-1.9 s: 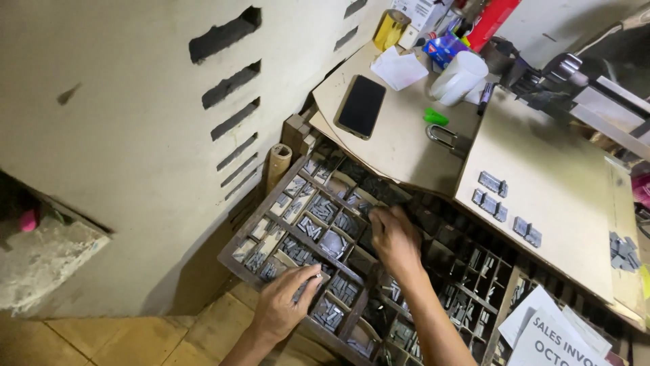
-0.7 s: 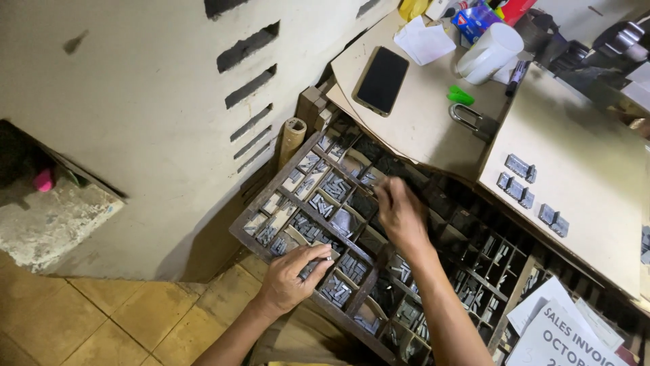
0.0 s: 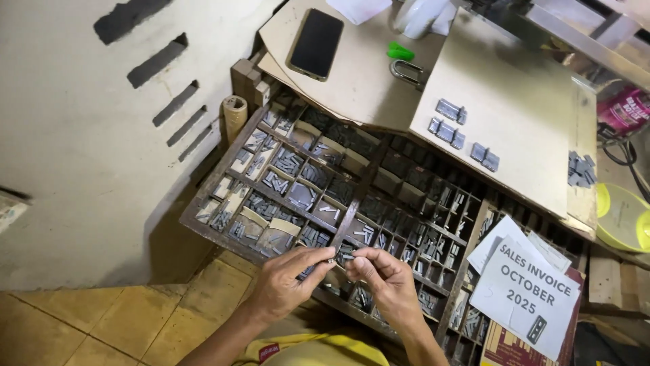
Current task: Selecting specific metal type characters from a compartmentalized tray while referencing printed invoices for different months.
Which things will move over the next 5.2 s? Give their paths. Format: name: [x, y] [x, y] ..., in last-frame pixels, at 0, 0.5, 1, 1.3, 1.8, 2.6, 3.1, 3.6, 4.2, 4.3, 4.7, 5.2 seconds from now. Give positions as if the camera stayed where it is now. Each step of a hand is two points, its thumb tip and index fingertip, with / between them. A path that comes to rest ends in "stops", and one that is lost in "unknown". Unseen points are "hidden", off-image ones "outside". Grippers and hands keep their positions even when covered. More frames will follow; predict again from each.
small row of metal type: [323, 264] [337, 269] [337, 272] [339, 271] [327, 257] [328, 259] [375, 287] [415, 323] [410, 320] stops
left hand: [331, 269]/[332, 251] [333, 276]/[335, 254] [339, 282]/[338, 251] [335, 275]/[343, 263] [329, 267]/[334, 254] [321, 277]/[339, 260] [375, 296]/[381, 283] [415, 331]/[423, 311] [414, 329]/[421, 305] [414, 330]/[421, 307] [411, 333]/[419, 306] [408, 330]/[417, 308]
right hand: [357, 264]/[349, 257] [347, 275]/[341, 256] [365, 284]/[361, 260] [398, 301]/[393, 290] [428, 285]/[428, 270] [423, 313]/[420, 304] [434, 317]/[430, 308] [439, 330]/[427, 328] [426, 336]/[411, 321] [425, 336]/[411, 322] [423, 340]/[411, 326] [420, 340]/[410, 324]

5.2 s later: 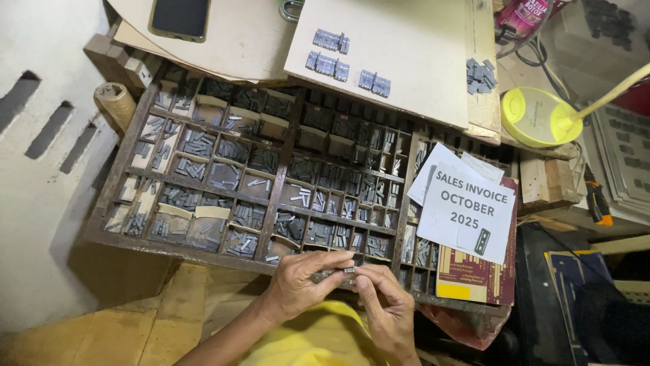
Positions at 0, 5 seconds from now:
small row of metal type: [348, 270] [371, 52]

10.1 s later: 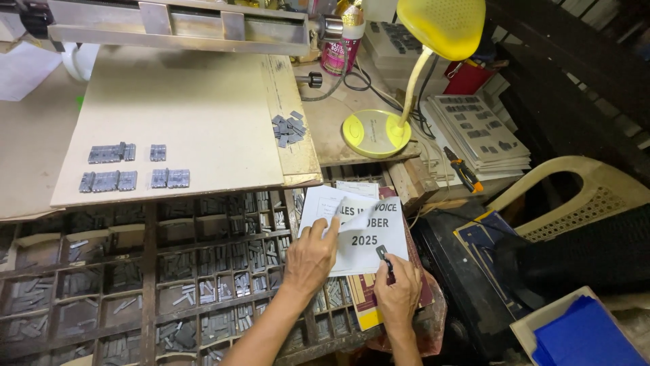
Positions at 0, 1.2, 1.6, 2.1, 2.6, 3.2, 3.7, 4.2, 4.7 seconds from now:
October 2025 sales invoice sheet: [365, 235] [403, 256] [398, 246] [403, 243] [365, 232] [362, 234] [363, 232] [374, 245] [401, 259]
left hand: [333, 233]/[334, 215] [389, 301]/[383, 263] [383, 281]/[381, 246] [383, 276]/[386, 261] [339, 242]/[323, 207] [335, 243]/[331, 221] [332, 238]/[325, 214] [348, 251]/[351, 243] [359, 254]/[361, 248]
right hand: [383, 266]/[387, 255] [388, 298]/[401, 282] [383, 267]/[396, 252] [378, 264]/[388, 251] [385, 264]/[387, 254] [385, 265]/[387, 255] [384, 265]/[387, 255] [388, 267]/[397, 245] [424, 271]/[419, 273]

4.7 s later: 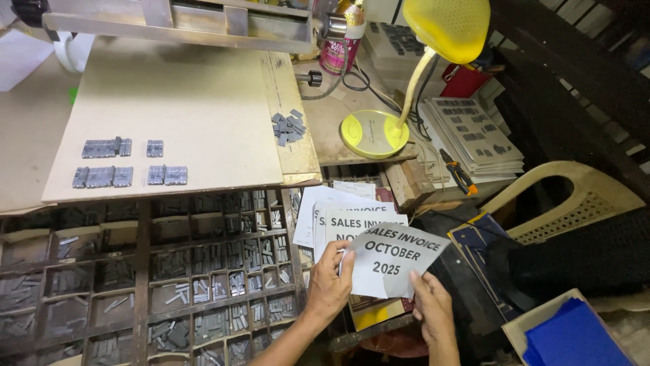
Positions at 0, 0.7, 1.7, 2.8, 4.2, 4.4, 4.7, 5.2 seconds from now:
October 2025 sales invoice sheet: [394, 260] [427, 265] hidden hidden hidden hidden hidden hidden
November 2025 sales invoice sheet: [357, 236] [369, 252] [353, 256] [356, 246] stops
left hand: [353, 254]/[355, 249] [351, 248]/[314, 198] [319, 246]/[313, 234] [103, 363]/outside unknown
right hand: [417, 272]/[412, 274] [438, 276]/[439, 286] [397, 254]/[393, 245] [329, 298]/[327, 290] [282, 305]/[277, 301] [282, 309]/[278, 302] [284, 312]/[280, 303] [249, 315]/[244, 307]

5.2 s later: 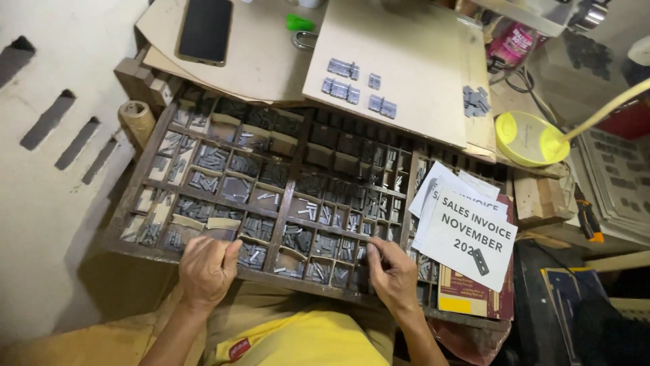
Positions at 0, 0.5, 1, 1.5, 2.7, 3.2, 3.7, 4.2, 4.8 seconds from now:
single metal type piece: hidden hidden hidden [355, 235] [323, 251] stops
left hand: [241, 246]/[227, 257] [245, 242]/[228, 263] [243, 239]/[229, 262] [278, 254]/[273, 252] [309, 262]/[322, 252] stops
right hand: [372, 249]/[368, 241] [362, 217]/[355, 205] [362, 230]/[356, 228] [359, 239]/[356, 245] [379, 237]/[371, 222] [382, 237]/[370, 221] [380, 236]/[371, 218] [379, 231]/[374, 225] [374, 235]/[370, 222]

